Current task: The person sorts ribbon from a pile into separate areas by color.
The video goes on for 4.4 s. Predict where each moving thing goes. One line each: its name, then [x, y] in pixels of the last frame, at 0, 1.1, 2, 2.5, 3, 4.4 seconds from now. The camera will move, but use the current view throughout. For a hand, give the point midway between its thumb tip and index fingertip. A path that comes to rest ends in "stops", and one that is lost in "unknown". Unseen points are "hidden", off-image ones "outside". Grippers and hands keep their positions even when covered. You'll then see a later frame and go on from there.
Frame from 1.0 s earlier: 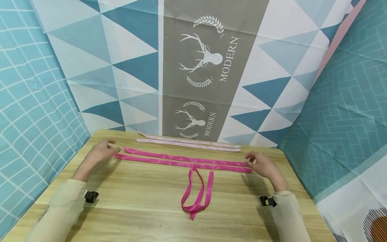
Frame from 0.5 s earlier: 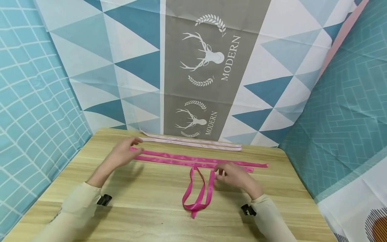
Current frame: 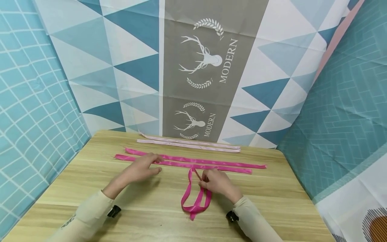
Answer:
hot pink satin ribbon: [198, 197] [199, 194] [196, 162] [188, 158] [192, 157] [185, 166]
left hand: [157, 166] [189, 175] [164, 162] [135, 156] [121, 147] [118, 164]
right hand: [197, 186] [198, 181] [219, 168] [234, 167] [244, 169] [247, 173]

